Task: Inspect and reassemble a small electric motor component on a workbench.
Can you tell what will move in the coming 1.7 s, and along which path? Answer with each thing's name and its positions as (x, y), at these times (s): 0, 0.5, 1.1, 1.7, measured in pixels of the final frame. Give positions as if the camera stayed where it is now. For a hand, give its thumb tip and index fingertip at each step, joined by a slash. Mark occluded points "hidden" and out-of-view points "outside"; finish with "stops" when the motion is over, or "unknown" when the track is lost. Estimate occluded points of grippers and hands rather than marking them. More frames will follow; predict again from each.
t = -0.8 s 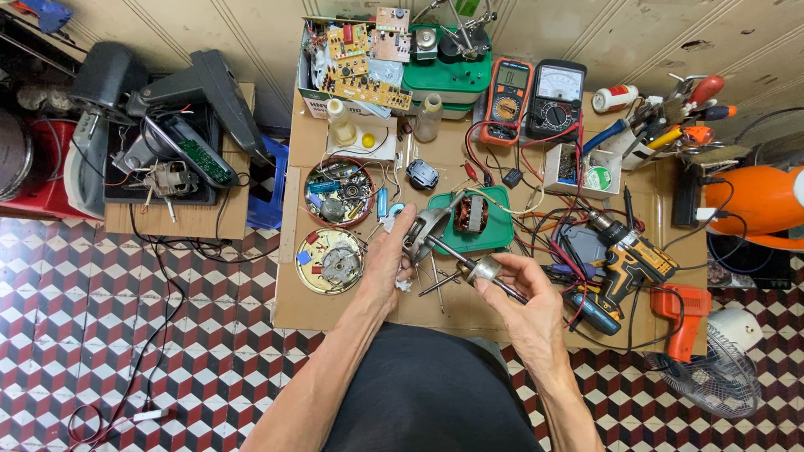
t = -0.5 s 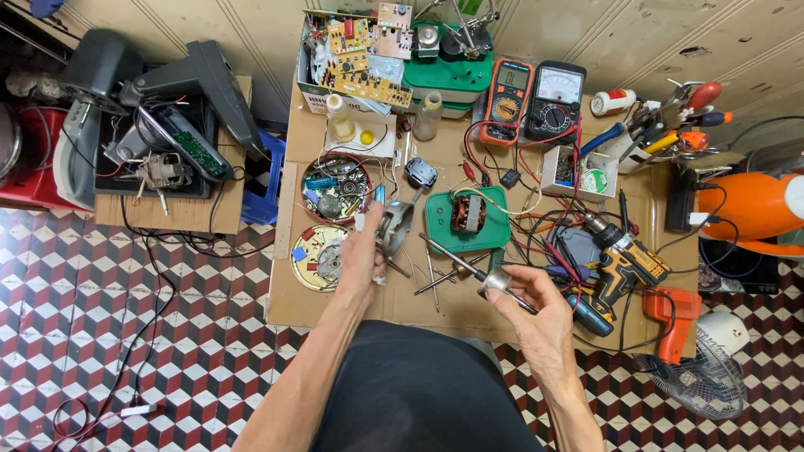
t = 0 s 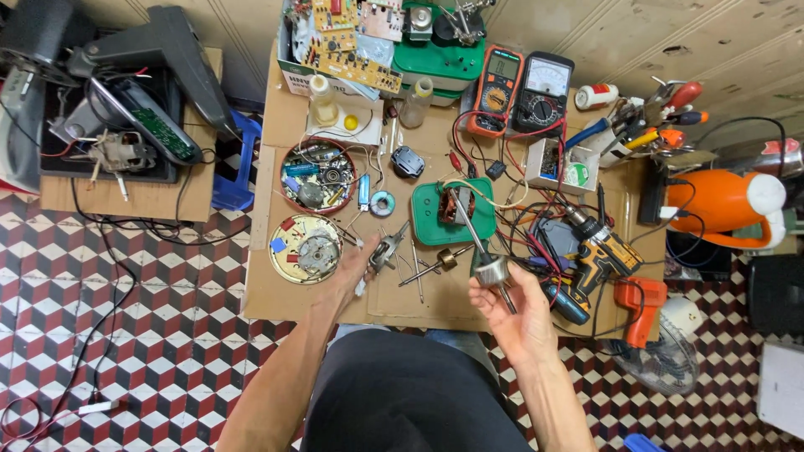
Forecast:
metal motor rotor with long shaft: (491, 270) (490, 253) (493, 240) (480, 280)
grey metal motor end bracket: (384, 252) (372, 238) stops
left hand: (375, 237)/(374, 263) (381, 243)/(391, 240) (479, 293)/(475, 275) (442, 307)/(438, 287)
right hand: (513, 266)/(490, 268) (512, 252)/(480, 247) (519, 249)/(482, 234) (495, 286)/(487, 273)

